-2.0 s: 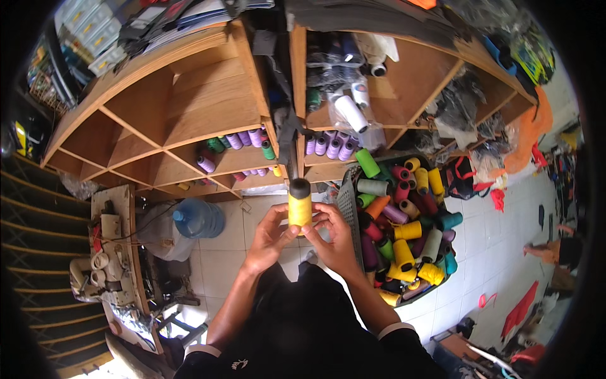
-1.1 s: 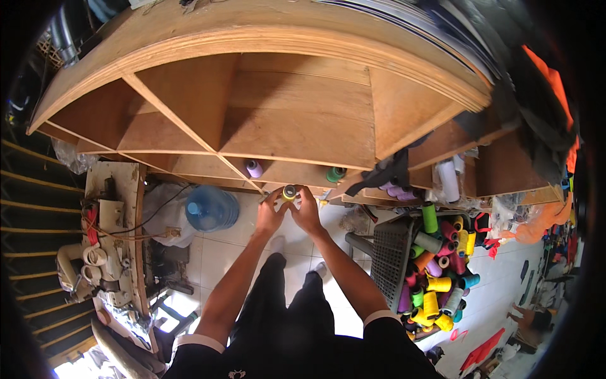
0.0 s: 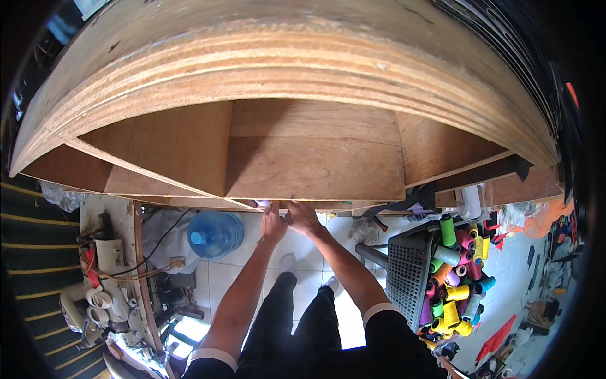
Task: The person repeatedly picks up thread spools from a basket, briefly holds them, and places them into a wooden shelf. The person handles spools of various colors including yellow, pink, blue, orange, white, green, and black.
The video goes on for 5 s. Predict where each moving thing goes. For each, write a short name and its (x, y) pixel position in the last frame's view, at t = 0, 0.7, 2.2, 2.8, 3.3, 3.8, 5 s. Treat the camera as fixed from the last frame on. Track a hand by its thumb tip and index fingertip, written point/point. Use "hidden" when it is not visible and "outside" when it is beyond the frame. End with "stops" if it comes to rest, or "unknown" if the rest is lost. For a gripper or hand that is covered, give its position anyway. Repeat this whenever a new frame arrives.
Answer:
dark red thread spool: hidden hidden hidden (475, 265) (475, 265) (475, 265) (450, 310)
orange thread spool: (441, 273) (441, 273) (441, 273) (441, 273) (447, 273) (468, 281) (480, 293)
left hand: (284, 217)/(280, 202) (283, 215)/(281, 197) (237, 295)/(231, 297) (283, 280)/(285, 282) (263, 318)/(262, 316) (289, 308)/(287, 308) (384, 319)/(385, 309)
right hand: (288, 214)/(283, 200) (288, 212)/(283, 199) (333, 302)/(333, 294) (417, 290)/(427, 289) (438, 275)/(449, 275) (465, 282)/(472, 277) (469, 304)/(470, 292)

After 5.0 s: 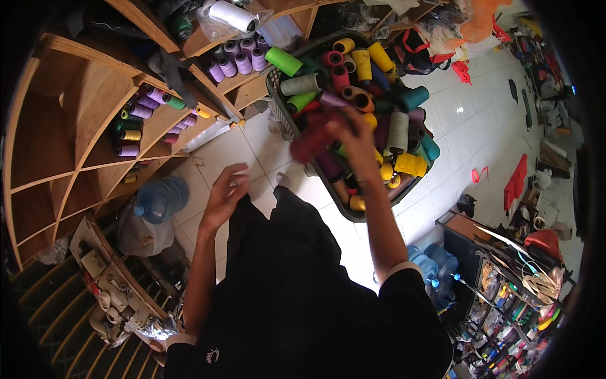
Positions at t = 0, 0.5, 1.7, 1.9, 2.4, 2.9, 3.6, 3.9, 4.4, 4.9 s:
dark red thread spool: (316, 137) (235, 140) (197, 145) (198, 141) (184, 140) (190, 139) (184, 140) (184, 140) (188, 143) (196, 140)
left hand: (243, 184)/(243, 173) (234, 187)/(222, 163) (240, 189)/(205, 149) (242, 182)/(205, 149) (216, 175)/(195, 148) (218, 188)/(199, 146) (216, 180)/(181, 149) (200, 186)/(179, 152) (172, 188)/(195, 146) (164, 173)/(191, 146)
right hand: (339, 117)/(343, 103) (252, 148)/(259, 104) (247, 172)/(249, 162) (258, 168)/(264, 160) (355, 102)/(355, 102) (319, 126)/(321, 110) (253, 179)/(250, 173) (254, 181)/(251, 179) (243, 179)/(240, 175) (233, 177)/(231, 173)

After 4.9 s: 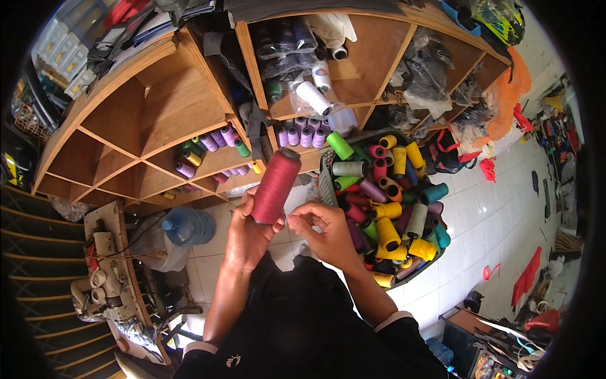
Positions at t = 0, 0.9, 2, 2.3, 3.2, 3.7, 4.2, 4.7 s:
dark red thread spool: (276, 187) (269, 198) (271, 194) (278, 197) (271, 194) (272, 197) (288, 207) (280, 206)
left hand: (246, 199)/(268, 190) (244, 206)/(270, 199) (254, 208)/(274, 193) (276, 217)/(274, 191) (266, 213)/(268, 193) (260, 213)/(272, 196) (275, 222)/(289, 197) (264, 219)/(286, 198)
right hand: (292, 222)/(291, 219) (284, 223)/(285, 221) (294, 215)/(303, 198) (298, 210)/(303, 193) (371, 183)/(370, 183) (393, 199)/(395, 194) (313, 208)/(315, 188) (321, 200)/(329, 198)

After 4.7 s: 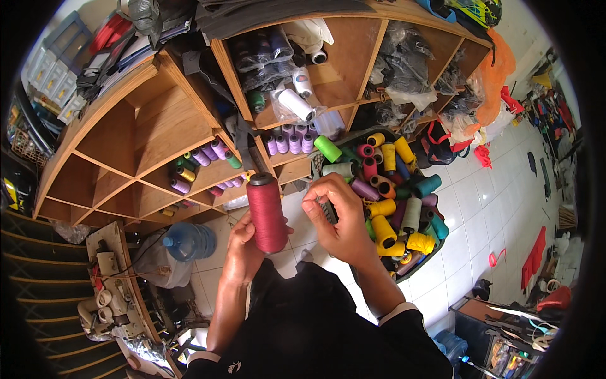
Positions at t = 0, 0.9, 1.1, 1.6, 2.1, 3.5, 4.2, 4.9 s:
dark red thread spool: (267, 213) (255, 205) (243, 206) (218, 212) (204, 188) hidden hidden hidden
left hand: (251, 227)/(273, 205) (243, 220)/(260, 198) (245, 223)/(241, 201) (230, 225)/(218, 209) (210, 198)/(202, 188) (210, 196)/(210, 186) (200, 204)/(197, 193) (207, 221)/(202, 218)
right hand: (305, 203)/(313, 201) (288, 219)/(283, 197) (264, 232)/(266, 197) (227, 226)/(225, 206) (209, 199)/(208, 186) (220, 188)/(218, 184) (211, 191)/(205, 181) (230, 205)/(227, 194)

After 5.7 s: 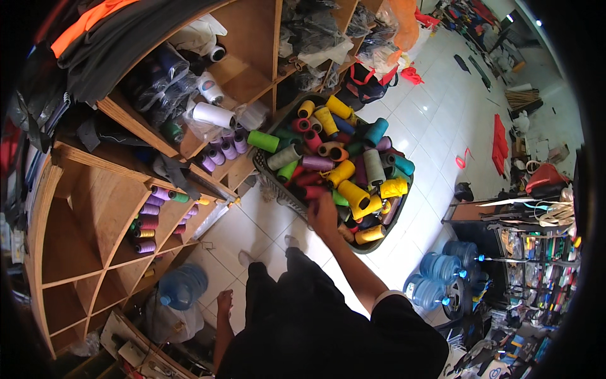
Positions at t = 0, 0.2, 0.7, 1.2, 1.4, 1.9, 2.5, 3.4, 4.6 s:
orange thread spool: (336, 152) (336, 152) (355, 147) (339, 165) (347, 151) (344, 140) (345, 146) (345, 157) (345, 157)
left hand: (231, 291)/(231, 293) (238, 287)/(237, 289) (251, 300)/(251, 302) (246, 284)/(246, 285) (247, 287)/(248, 288) (253, 304)/(254, 305) (250, 303)/(250, 304) (236, 279)/(236, 280) (244, 297)/(244, 298)
right hand: (313, 205)/(317, 193) (333, 167)/(339, 151) (348, 149)/(356, 140) (347, 162)/(350, 158) (348, 158)/(357, 147) (330, 160)/(330, 144) (327, 146)/(333, 135) (353, 127)/(357, 121) (340, 136)/(344, 127)

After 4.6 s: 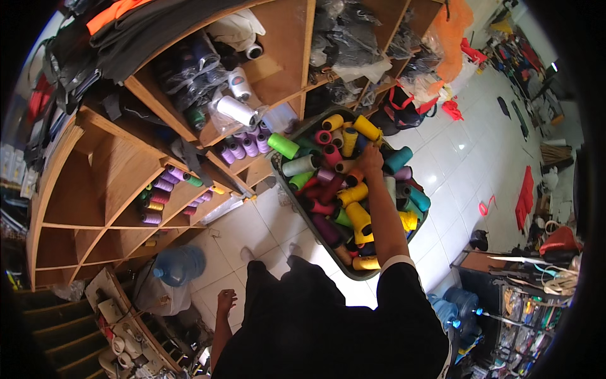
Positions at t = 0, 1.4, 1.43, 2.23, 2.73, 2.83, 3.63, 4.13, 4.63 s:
blue thread spool: (362, 143) (262, 237) (258, 238) (237, 228) (198, 221) (198, 221) (182, 219) (196, 221) (199, 226)
left hand: (232, 290)/(232, 291) (269, 258)/(268, 233) (268, 259)/(264, 234) (252, 247)/(235, 229) (206, 240)/(203, 223) (205, 240)/(199, 222) (195, 243)/(176, 224) (206, 245)/(186, 224) (211, 247)/(190, 227)
right hand: (363, 155)/(369, 147) (280, 221)/(279, 191) (278, 220)/(279, 193) (272, 236)/(277, 234) (284, 233)/(285, 231) (279, 231)/(278, 219) (252, 240)/(252, 242) (233, 254)/(226, 226) (238, 249)/(241, 249)

